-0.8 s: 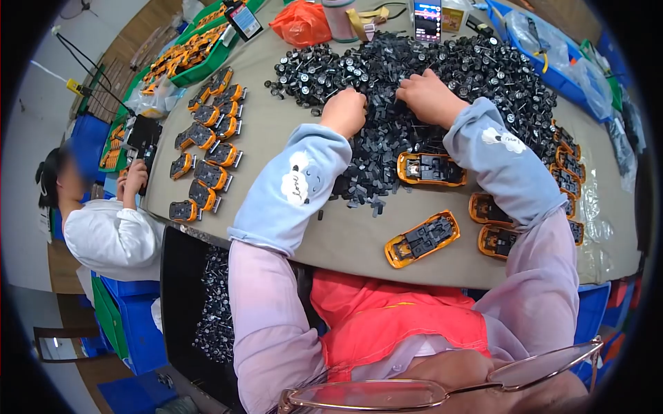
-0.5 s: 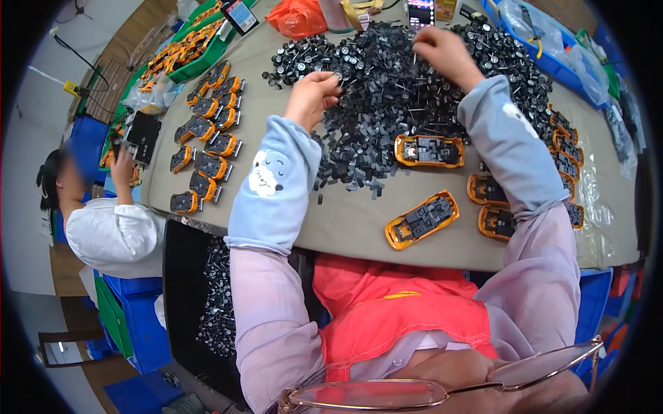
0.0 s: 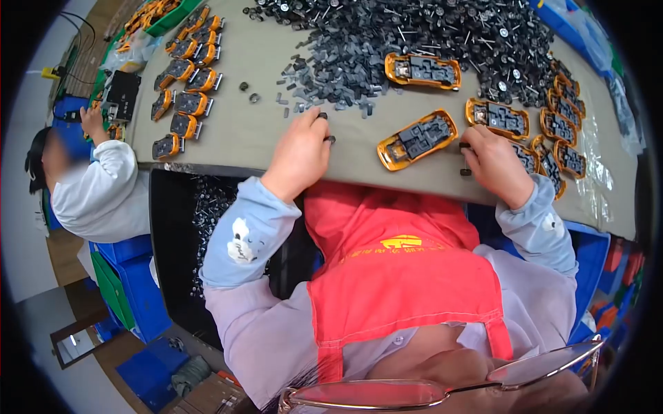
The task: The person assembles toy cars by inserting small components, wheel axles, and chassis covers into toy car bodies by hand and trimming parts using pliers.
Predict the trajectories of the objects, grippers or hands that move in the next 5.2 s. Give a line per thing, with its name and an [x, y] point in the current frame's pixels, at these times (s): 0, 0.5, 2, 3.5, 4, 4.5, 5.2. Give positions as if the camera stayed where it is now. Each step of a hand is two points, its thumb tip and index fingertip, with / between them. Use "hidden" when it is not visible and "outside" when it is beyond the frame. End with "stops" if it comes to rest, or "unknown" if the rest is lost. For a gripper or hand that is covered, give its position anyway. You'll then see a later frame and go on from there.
orange toy car body: [416, 140] [419, 138] [413, 137] [413, 137] [413, 137] [414, 136] [397, 145]
metal axle with black wheels: [326, 127] hidden hidden [389, 138] [389, 138] [389, 138] hidden
metal axle with black wheels: [465, 158] [471, 132] hidden [435, 130] [435, 130] [435, 130] hidden
black chassis cover: hidden hidden hidden [490, 228] [471, 152] [473, 104] [469, 109]
left hand: [327, 139]/[324, 127] [396, 167]/[393, 134] [384, 174]/[389, 121] [452, 227]/[475, 222] [387, 160]/[381, 108] [388, 158]/[387, 109] [339, 165]/[329, 128]
right hand: [468, 157]/[468, 142] [479, 151]/[470, 113] [591, 209]/[597, 198] [501, 251]/[506, 237] [481, 176]/[484, 145] [481, 120]/[485, 101] [401, 168]/[378, 149]

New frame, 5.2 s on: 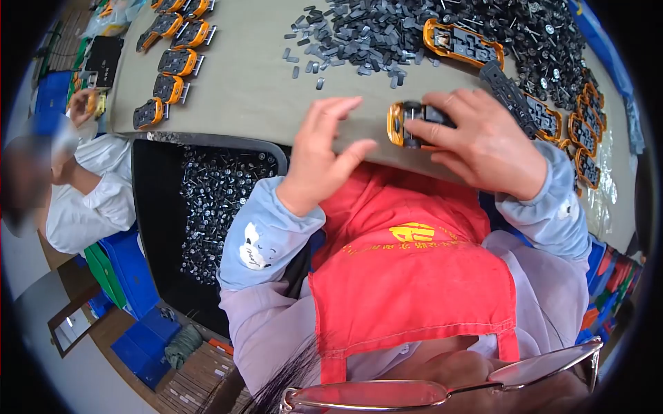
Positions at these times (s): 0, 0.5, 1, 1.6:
orange toy car body: [431, 126] [451, 136] [447, 137] [444, 144]
left hand: [363, 143]/[357, 98] [357, 129]/[360, 124] [363, 131]/[379, 124] [403, 144]/[426, 135]
right hand: [440, 157]/[418, 131] [457, 163]/[439, 134] [458, 162]/[444, 135] [457, 164]/[444, 142]

